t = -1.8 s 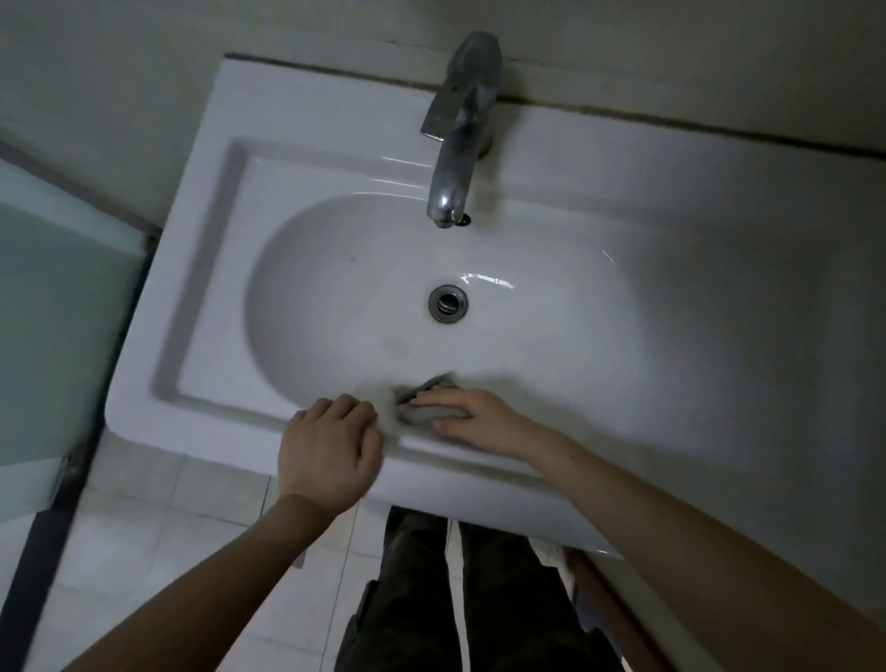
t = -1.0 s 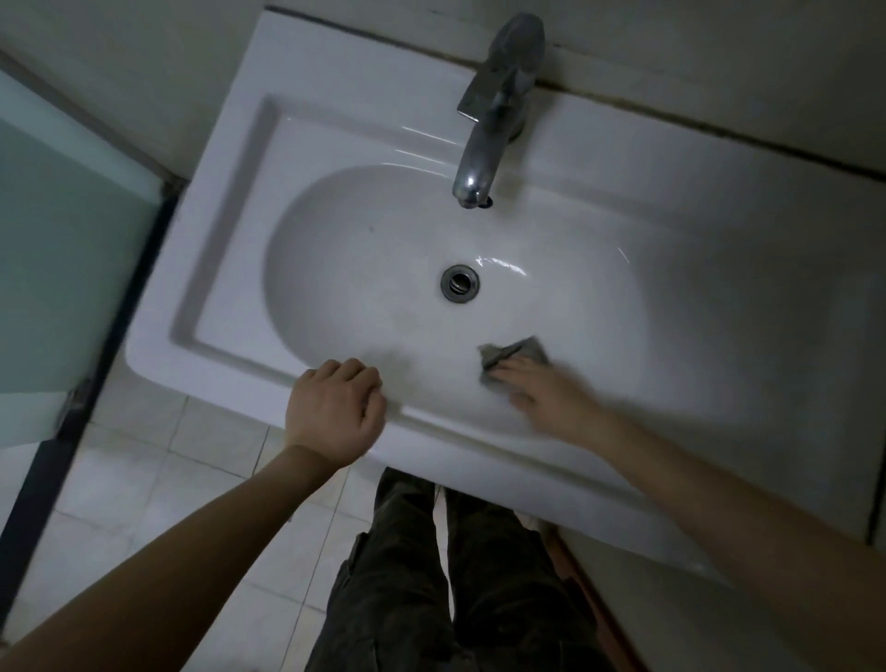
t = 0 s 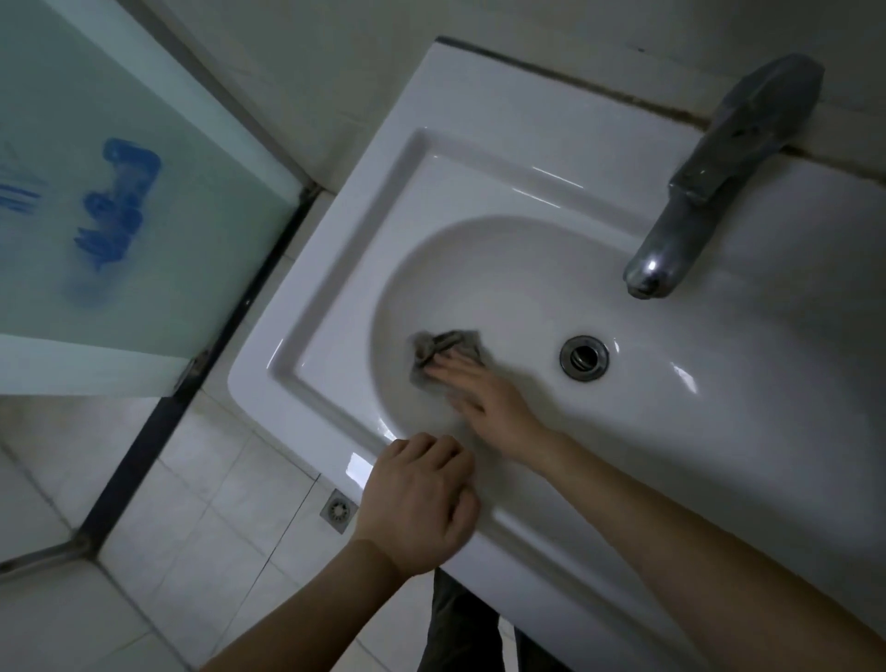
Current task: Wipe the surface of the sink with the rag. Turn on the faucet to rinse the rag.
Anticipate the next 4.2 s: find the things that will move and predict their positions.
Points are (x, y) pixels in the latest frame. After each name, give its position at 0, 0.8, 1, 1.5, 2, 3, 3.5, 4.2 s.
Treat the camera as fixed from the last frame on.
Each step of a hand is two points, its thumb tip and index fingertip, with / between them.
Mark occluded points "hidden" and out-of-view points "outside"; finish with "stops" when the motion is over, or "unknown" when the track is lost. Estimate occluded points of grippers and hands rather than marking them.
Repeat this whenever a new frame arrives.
grey rag: (443, 356) (647, 447) (607, 497) (581, 494) (623, 425) (582, 340) (592, 358) (614, 381)
chrome faucet lever: (742, 130) (742, 130) (742, 130) (742, 130) (742, 130) (757, 111) stops
left hand: (468, 487)/(461, 485) (468, 488)/(460, 486) (469, 487)/(456, 491) (483, 451)/(489, 438) (699, 171)/(694, 194) (581, 300)/(594, 347) (589, 346)/(603, 351) (593, 335)/(604, 337)
right hand: (458, 392)/(432, 364) (655, 496)/(623, 461) (612, 534)/(582, 498) (597, 495)/(588, 460) (640, 429)/(636, 396) (587, 336)/(578, 333) (615, 326)/(586, 334) (660, 366)/(671, 371)

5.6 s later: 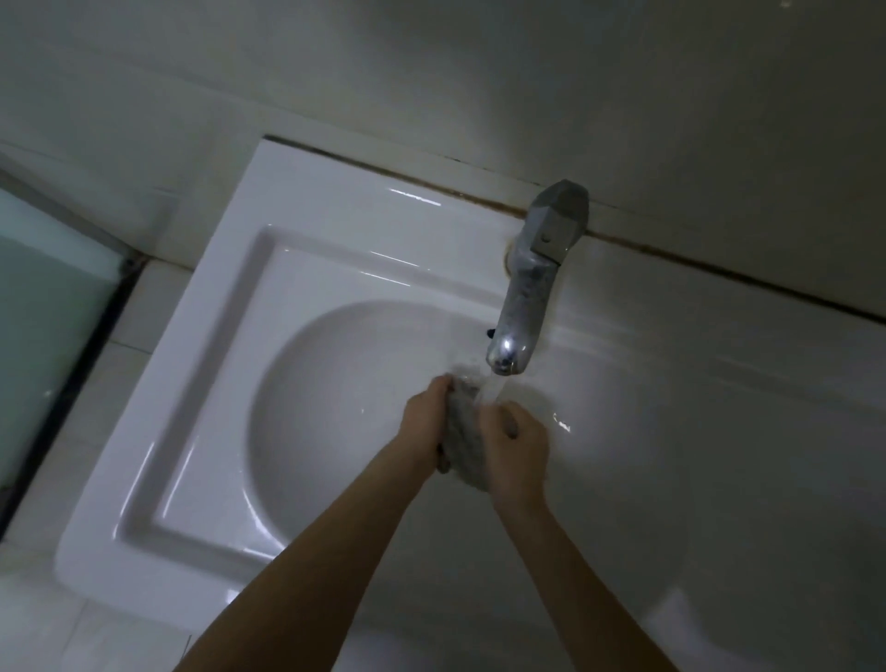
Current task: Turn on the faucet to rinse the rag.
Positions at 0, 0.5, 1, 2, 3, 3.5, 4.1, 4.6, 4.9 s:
grey rag: (468, 431) (461, 433) (467, 415) (434, 419) (464, 426) (418, 438) (463, 542) (436, 509) (418, 484)
left hand: (459, 381)/(472, 406) (461, 377)/(474, 398) (458, 376)/(468, 402) (408, 362)/(432, 388) (428, 383)/(457, 390) (391, 367)/(442, 398) (489, 422)/(468, 453) (443, 375)/(441, 457) (401, 438)/(392, 467)
right hand: (483, 409)/(493, 439) (471, 414)/(483, 441) (464, 409)/(481, 439) (463, 383)/(470, 423) (520, 387)/(507, 402) (517, 328)/(538, 240) (538, 459)/(422, 461) (478, 428)/(428, 427) (455, 452)/(418, 489)

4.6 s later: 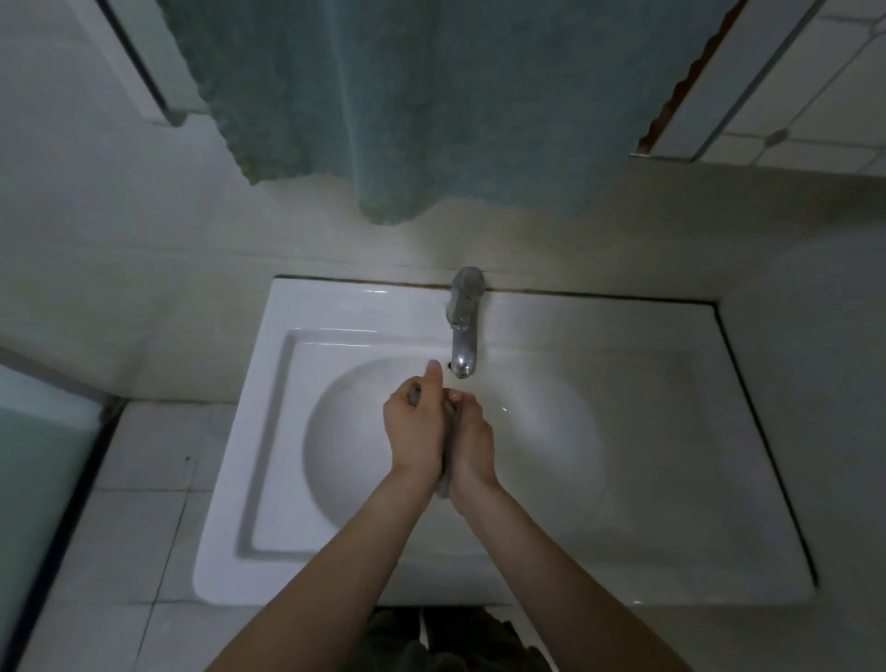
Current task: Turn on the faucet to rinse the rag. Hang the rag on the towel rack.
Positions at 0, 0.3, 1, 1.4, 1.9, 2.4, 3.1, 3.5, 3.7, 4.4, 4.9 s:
grey rag: (446, 441) (431, 451) (461, 448) (464, 447) (458, 454) (478, 402) (524, 421) (497, 457) (494, 457) (405, 554) outside
left hand: (432, 365)/(441, 409) (414, 429)/(415, 440) (457, 367)/(468, 391) (445, 379)/(443, 411) (444, 396)/(448, 410) (442, 428)/(442, 405) (509, 412)/(503, 418) (473, 403)/(474, 431) (452, 414)/(457, 441) (262, 531)/(291, 518) outside
right hand: (456, 398)/(430, 402) (448, 430)/(432, 452) (481, 401)/(441, 416) (476, 413)/(479, 438) (490, 421)/(455, 435) (544, 386)/(529, 382) (541, 371)/(529, 374) (545, 394)/(537, 408) (529, 399)/(521, 409) (363, 473)/(357, 499) outside

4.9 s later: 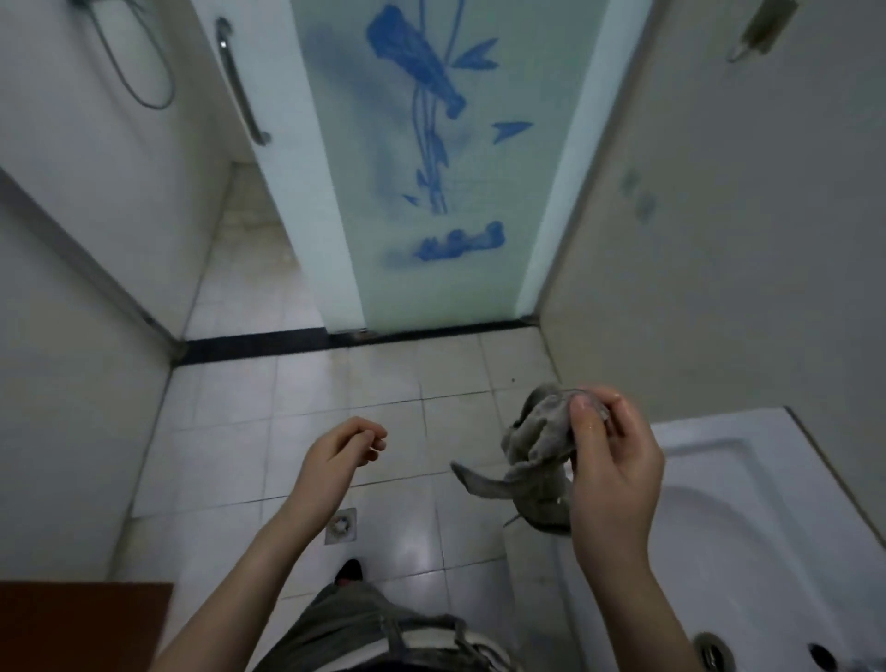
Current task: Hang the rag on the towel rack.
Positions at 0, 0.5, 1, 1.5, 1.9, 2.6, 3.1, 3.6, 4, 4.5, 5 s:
grey rag: (537, 457) (417, 394) (513, 315) (585, 222) (644, 102) outside outside outside outside outside outside
left hand: (366, 434)/(386, 440) (218, 369)/(234, 376) (417, 263)/(426, 267) (532, 196)/(538, 200) (647, 114)/(651, 109) outside outside outside outside outside outside
right hand: (579, 399)/(563, 409) (459, 346)/(441, 345) (558, 273)/(543, 285) (633, 220)/(617, 216) (694, 90)/(685, 88) outside outside unknown

